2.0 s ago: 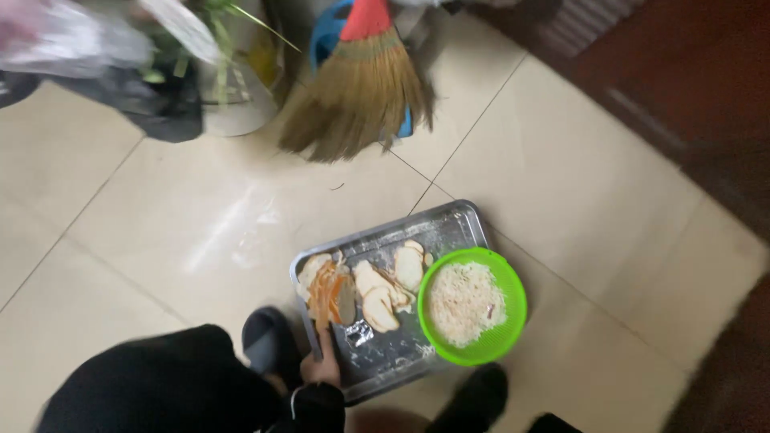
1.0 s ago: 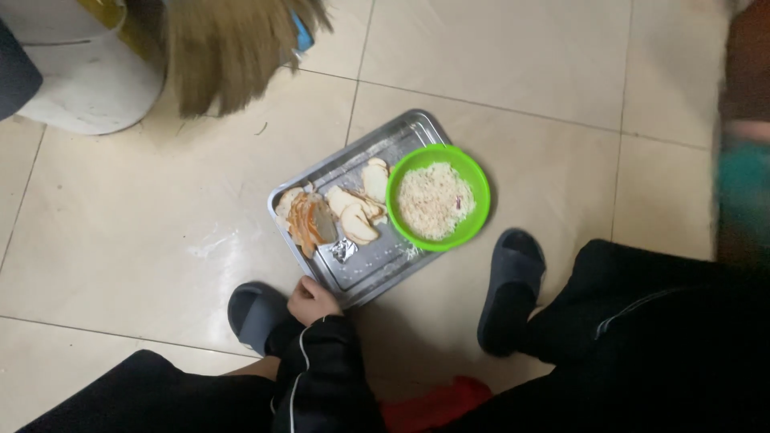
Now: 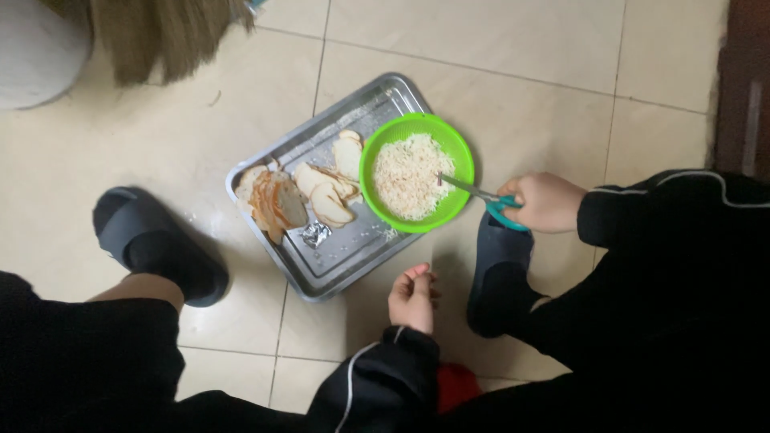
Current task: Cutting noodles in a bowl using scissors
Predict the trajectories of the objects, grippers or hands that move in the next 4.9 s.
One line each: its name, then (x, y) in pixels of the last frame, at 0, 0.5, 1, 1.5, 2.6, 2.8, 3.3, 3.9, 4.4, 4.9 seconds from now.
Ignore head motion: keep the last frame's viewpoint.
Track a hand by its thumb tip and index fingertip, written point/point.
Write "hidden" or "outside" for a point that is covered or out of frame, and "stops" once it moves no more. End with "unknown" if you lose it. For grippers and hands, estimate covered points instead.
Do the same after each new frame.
teal-handled scissors: (488, 198) (489, 199) (486, 203) (459, 206) (392, 226) (394, 222) (469, 188) (502, 205) (513, 213) (507, 211)
small foil wrapper: (315, 233) (315, 233) (315, 233) (315, 233) (291, 236) (300, 235) outside hidden hidden hidden
left hand: (425, 276)/(426, 269) (423, 283)/(425, 278) (396, 281)/(399, 278) (374, 275)/(374, 272) (318, 222)/(311, 219) (326, 221)/(316, 214) outside outside (232, 311)/(245, 285) (434, 276)/(436, 260)
right hand: (505, 217)/(502, 202) (512, 211)/(504, 200) (508, 217)/(501, 205) (489, 220)/(478, 207) (429, 240)/(410, 220) (436, 242)/(414, 220) (500, 207)/(484, 183) (537, 235)/(521, 202) (529, 241)/(528, 226) (522, 228)/(526, 229)

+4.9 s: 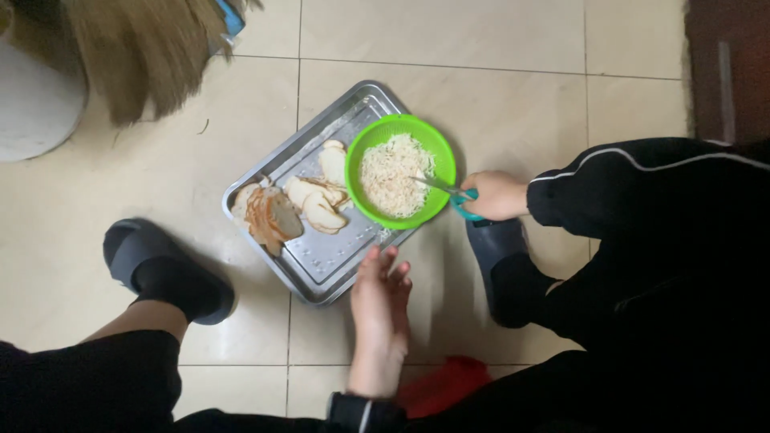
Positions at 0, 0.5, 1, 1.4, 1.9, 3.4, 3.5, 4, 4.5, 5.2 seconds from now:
green colander of noodles: (401, 171) (401, 171) (401, 171) (401, 171) (401, 171) (427, 161) (427, 160) (429, 152) (423, 148) (413, 153)
teal-handled scissors: (452, 192) (460, 191) (458, 185) (458, 177) (460, 189) (529, 230) (531, 229) (531, 220) (537, 195) (521, 210)
left hand: (374, 258)/(379, 245) (415, 265)/(413, 257) (414, 266)/(412, 257) (409, 260)/(407, 251) (410, 261)/(406, 255) (436, 267)/(433, 274) (434, 266)/(434, 274) (439, 258)/(437, 266) (435, 255)/(430, 264) (433, 258)/(430, 267)
right hand: (466, 207)/(472, 207) (476, 208)/(467, 197) (479, 211)/(472, 196) (495, 218)/(488, 203) (481, 216)/(475, 194) (597, 262)/(553, 220) (599, 260)/(549, 219) (603, 267)/(550, 207) (613, 216)/(562, 183) (585, 239)/(539, 199)

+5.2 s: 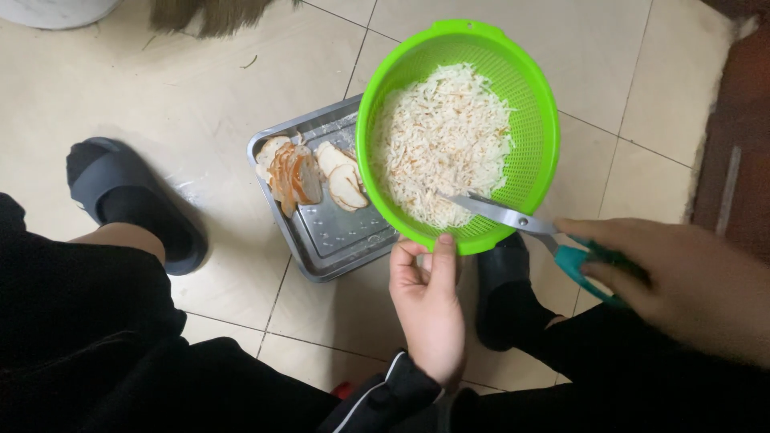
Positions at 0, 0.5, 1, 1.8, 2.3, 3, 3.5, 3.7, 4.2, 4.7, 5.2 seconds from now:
green colander of noodles: (458, 136) (454, 132) (454, 136) (449, 138) (472, 139) (471, 138) (487, 146) (476, 148) (495, 151) (463, 142) (491, 139)
teal-handled scissors: (541, 231) (551, 228) (566, 213) (552, 225) (542, 209) (558, 217) (540, 219) (552, 214) (535, 228) (549, 231) (540, 239)
left hand: (443, 245)/(436, 254) (441, 241)/(435, 251) (441, 243)/(433, 251) (437, 241)/(432, 248) (453, 252)/(444, 261) (452, 251)/(443, 258) (463, 254)/(454, 258) (457, 252)/(448, 261) (473, 259)/(463, 257) (449, 247)/(442, 258) (473, 254)/(461, 255)
right hand: (597, 278)/(562, 226) (610, 298)/(580, 224) (631, 262)/(591, 209) (616, 273)/(575, 226) (594, 258)/(567, 211) (606, 254)/(573, 216) (595, 260)/(557, 222) (613, 266)/(567, 214) (594, 266)/(553, 228) (612, 283)/(568, 232) (604, 276)/(552, 237)

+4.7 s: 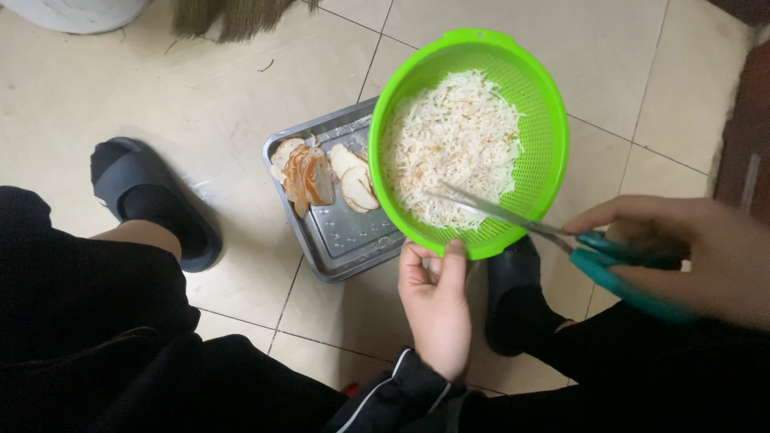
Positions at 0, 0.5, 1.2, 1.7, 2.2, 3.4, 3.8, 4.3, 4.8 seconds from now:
green colander of noodles: (469, 144) (497, 142) (461, 133) (476, 137) (464, 135) (471, 138) (490, 141) (494, 142) (501, 143)
teal-handled scissors: (553, 235) (544, 242) (605, 223) (573, 226) (587, 221) (601, 195) (565, 207) (560, 223) (568, 226)
left hand: (454, 249)/(446, 259) (477, 256)/(466, 256) (448, 242)/(438, 250) (456, 248)/(447, 255) (452, 245)/(443, 254) (454, 248)/(445, 256) (464, 252)/(453, 256) stops
right hand: (615, 287)/(572, 235) (607, 279)/(556, 240) (653, 249)/(610, 216) (629, 265)/(584, 221) (635, 249)/(595, 219) (649, 223)/(613, 192) (618, 259)/(585, 213) (613, 275)/(577, 221) (615, 264)/(577, 217)

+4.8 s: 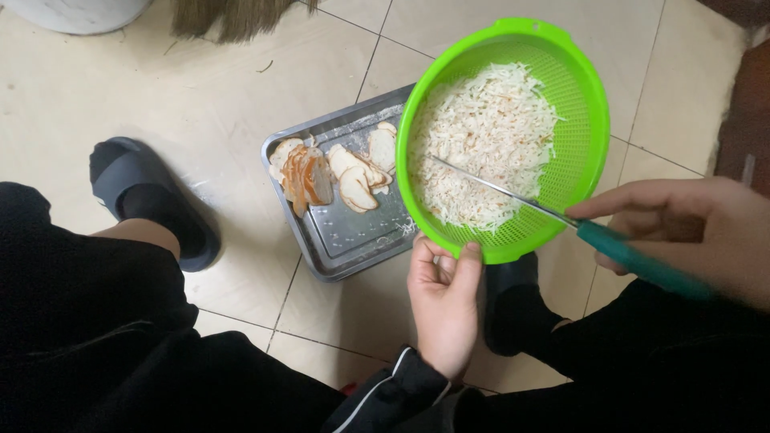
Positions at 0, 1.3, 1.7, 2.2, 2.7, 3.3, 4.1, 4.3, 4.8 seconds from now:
green colander of noodles: (503, 141) (520, 146) (535, 148) (518, 142) (528, 144) (534, 145) (531, 146) (515, 147) (533, 146)
teal-handled scissors: (570, 224) (585, 211) (580, 203) (586, 201) (581, 199) (582, 197) (582, 194) (589, 199) (585, 186)
left hand: (472, 252)/(460, 252) (482, 257)/(472, 259) (491, 262)/(481, 256) (481, 255)/(472, 255) (485, 258)/(475, 254) (488, 262)/(477, 259) (485, 261)/(474, 258) (477, 259)/(467, 256) (486, 262)/(476, 254)
right hand: (617, 262)/(579, 215) (629, 245)/(593, 198) (615, 235)/(588, 203) (630, 226)/(599, 195) (628, 230)/(595, 194) (631, 229)/(594, 191) (628, 226)/(595, 191) (627, 233)/(597, 195) (633, 220)/(601, 185)

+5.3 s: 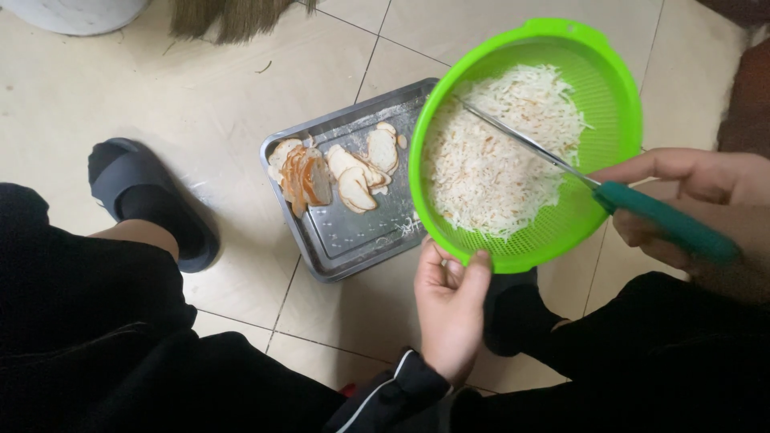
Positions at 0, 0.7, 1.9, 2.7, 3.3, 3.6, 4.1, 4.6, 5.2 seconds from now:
green colander of noodles: (526, 146) (522, 146) (515, 148) (502, 146) (488, 149) (483, 149) (494, 154) (502, 152) (500, 148)
teal-handled scissors: (594, 186) (591, 183) (584, 190) (583, 184) (589, 169) (583, 178) (569, 190) (575, 184) (572, 198)
left hand: (482, 260)/(472, 253) (479, 262)/(470, 253) (476, 263)/(468, 252) (468, 262)/(463, 249) (463, 264)/(455, 248) (460, 262)/(454, 250) (466, 267)/(461, 252) (470, 269)/(464, 247) (471, 267)/(463, 245)
right hand: (626, 200)/(603, 185) (622, 195)/(603, 193) (628, 208)/(596, 190) (626, 201)/(598, 187) (623, 188)/(604, 188) (619, 190)/(600, 191) (609, 216)/(585, 199) (620, 213)/(586, 190) (608, 233)/(583, 202)

